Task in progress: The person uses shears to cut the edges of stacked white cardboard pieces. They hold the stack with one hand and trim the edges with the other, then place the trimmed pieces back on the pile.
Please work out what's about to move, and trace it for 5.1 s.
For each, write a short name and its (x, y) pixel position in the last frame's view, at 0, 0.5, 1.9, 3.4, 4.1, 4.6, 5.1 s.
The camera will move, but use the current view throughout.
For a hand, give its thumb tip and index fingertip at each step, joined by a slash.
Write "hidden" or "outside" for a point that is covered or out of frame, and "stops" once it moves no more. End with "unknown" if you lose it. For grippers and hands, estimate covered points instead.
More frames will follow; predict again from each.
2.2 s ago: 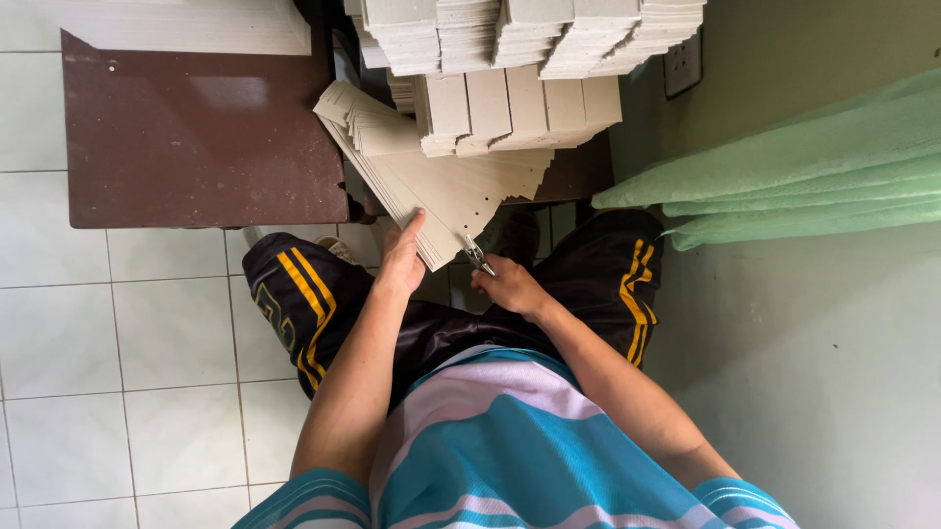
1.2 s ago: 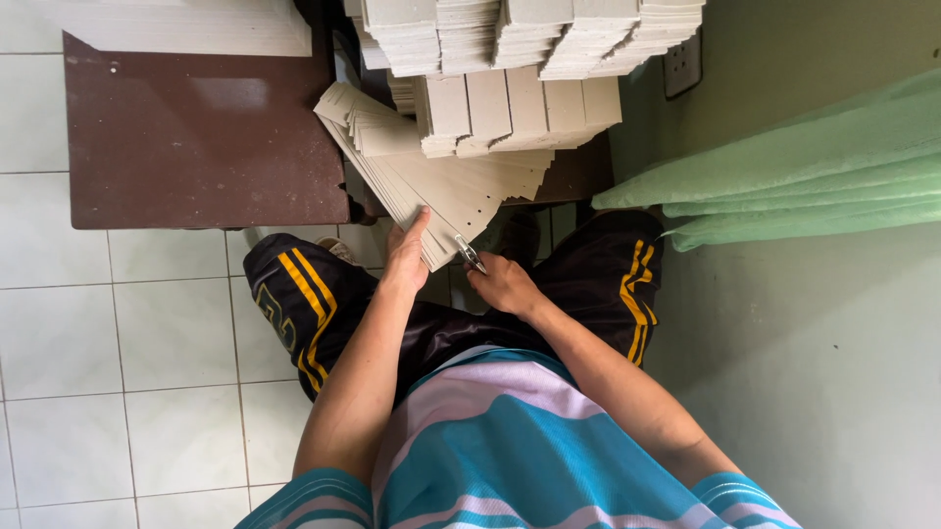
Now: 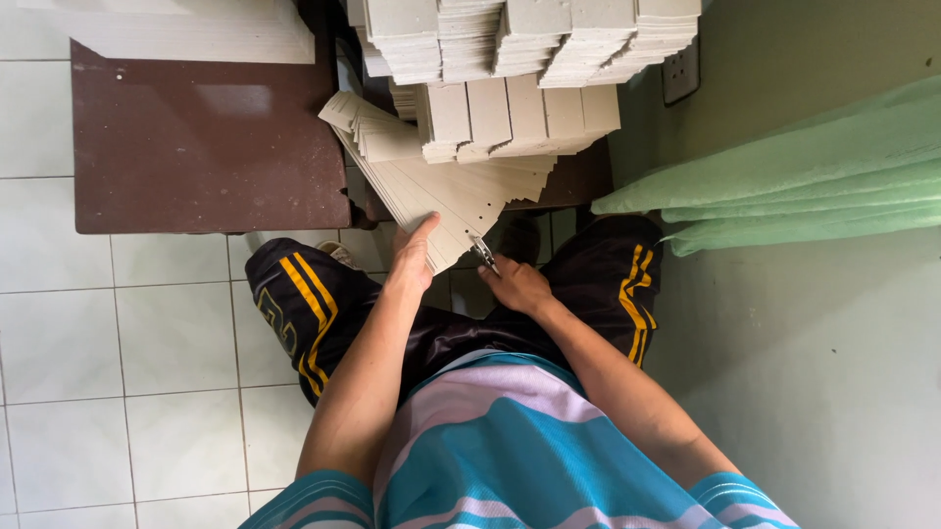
right hand: (480, 269)/(491, 275) (465, 275)/(470, 288) (479, 271)/(491, 278) (482, 271)/(493, 264) (462, 279)/(469, 293) (465, 283)/(462, 276) (476, 278)/(479, 270)

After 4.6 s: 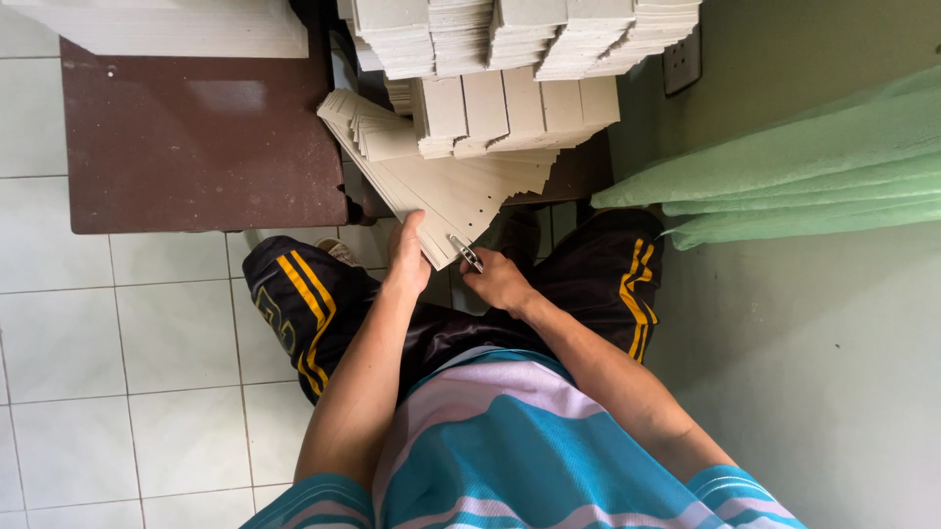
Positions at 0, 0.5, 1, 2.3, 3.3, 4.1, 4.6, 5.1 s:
right hand: (464, 279)/(462, 272) (476, 274)/(479, 266) (472, 273)/(487, 283) (478, 268)/(488, 265) (458, 281)/(458, 286) (476, 268)/(487, 268) (471, 274)/(485, 285) (462, 279)/(474, 291)

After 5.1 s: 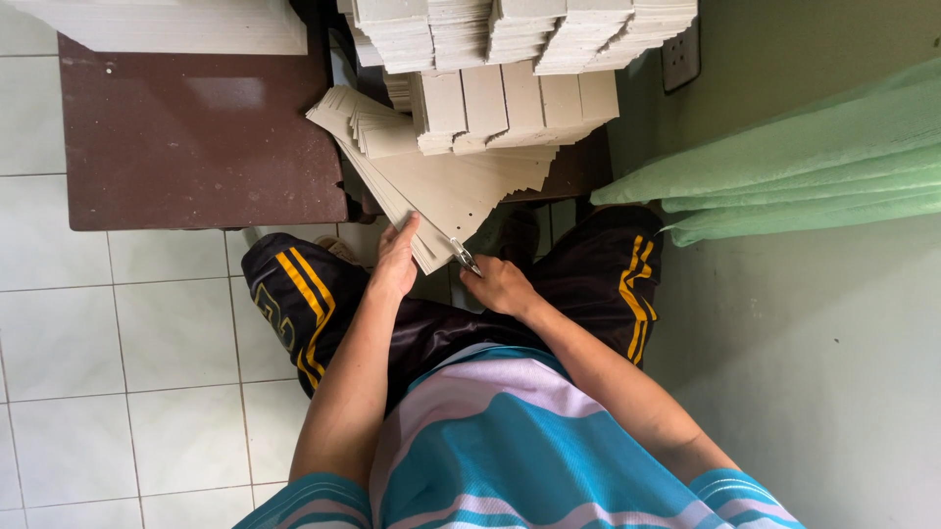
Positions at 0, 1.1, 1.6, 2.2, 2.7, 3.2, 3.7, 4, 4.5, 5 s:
left hand: (417, 217)/(411, 215) (425, 214)/(413, 217) (423, 215)/(411, 219) (420, 206)/(417, 202) (414, 221)/(409, 220) (424, 207)/(424, 206) (428, 212)/(416, 215) (429, 211)/(417, 213) stops
right hand: (460, 275)/(472, 287) (469, 275)/(478, 281) (466, 276)/(471, 284) (482, 277)/(491, 283) (460, 275)/(467, 283) (464, 273)/(462, 269) (472, 271)/(482, 278) (459, 280)/(464, 289) (459, 278)/(454, 275) (472, 275)/(473, 269)

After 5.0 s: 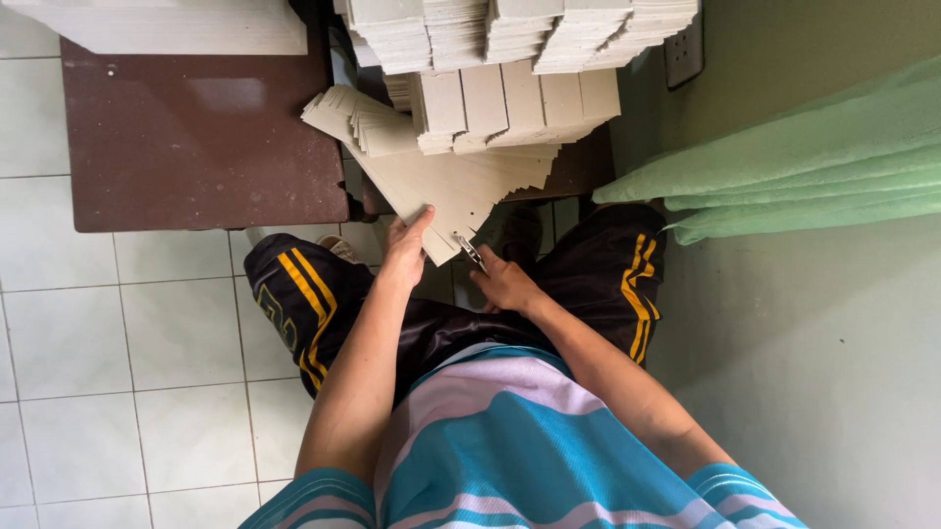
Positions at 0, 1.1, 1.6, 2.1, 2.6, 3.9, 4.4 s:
left hand: (437, 207)/(426, 207) (415, 212)/(414, 211) (419, 211)/(415, 207) (430, 210)/(420, 205) (431, 210)/(417, 212) (431, 206)/(426, 207) (416, 206)/(422, 205)
right hand: (474, 275)/(474, 269) (477, 277)/(488, 283) (459, 277)/(463, 277) (476, 264)/(489, 261) (466, 274)/(481, 287) (477, 275)/(479, 268) (476, 268)/(488, 278)

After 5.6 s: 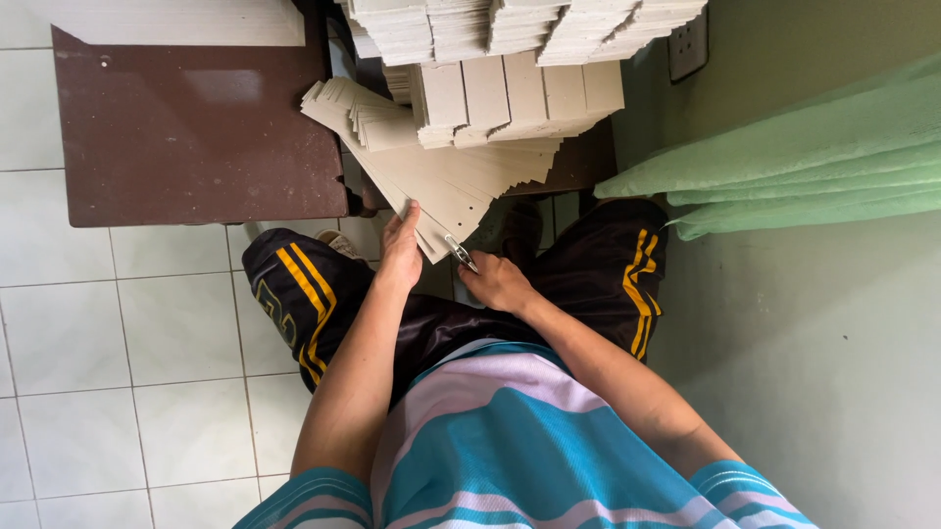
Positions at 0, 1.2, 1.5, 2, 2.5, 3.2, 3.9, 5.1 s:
bundle of white cardboard strips: (421, 170) (422, 170) (422, 169) (421, 170) (425, 165) (410, 148) (403, 145) (360, 100)
small metal shears or hand punch: (462, 254) (470, 263) (460, 255) (464, 255) (488, 248) (578, 220) (574, 205) (558, 208)
left hand: (417, 202)/(414, 200) (425, 202)/(423, 205) (425, 200)/(423, 202) (427, 198)/(426, 200) (436, 182)/(435, 186) (436, 148)/(414, 155) (408, 134)/(414, 136) (407, 120)/(376, 98)
right hand: (461, 273)/(470, 280) (467, 274)/(479, 281) (456, 269)/(470, 279) (461, 272)/(468, 270) (498, 264)/(496, 248) (588, 223)/(585, 204) (584, 212)/(580, 189) (574, 215)/(568, 195)

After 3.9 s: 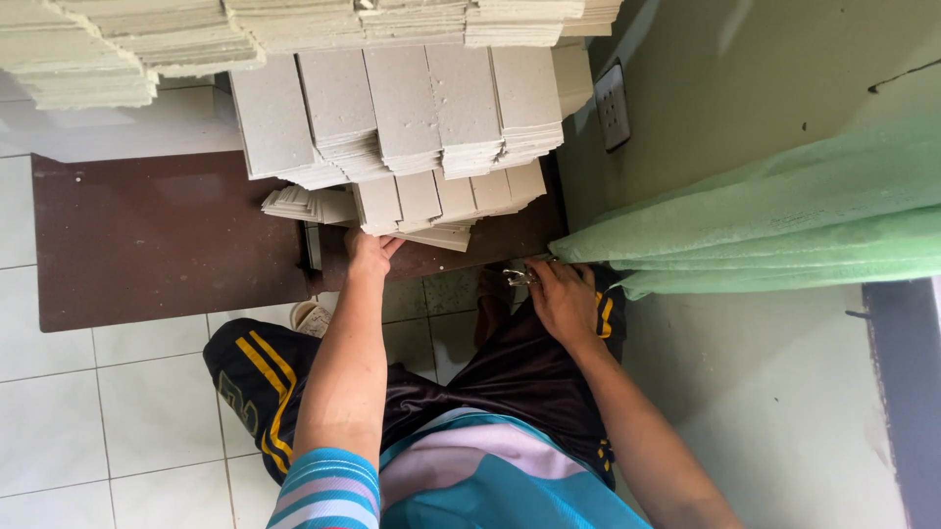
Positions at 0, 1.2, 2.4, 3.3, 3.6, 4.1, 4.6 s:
bundle of white cardboard strips: (368, 223) (302, 208) (405, 250) (420, 251) (421, 252) (451, 268) (335, 238)
left hand: (371, 213)/(378, 213) (347, 221)/(318, 204) (417, 266)/(413, 239) (423, 266)/(423, 237) (419, 260)/(424, 239) (415, 279)/(416, 252) (360, 276)/(343, 254)
right hand: (534, 282)/(527, 261) (526, 285)/(517, 266) (528, 287)/(523, 273) (525, 284)/(522, 272) (524, 283)/(521, 271) (526, 281)/(528, 282) (522, 286)/(520, 273)

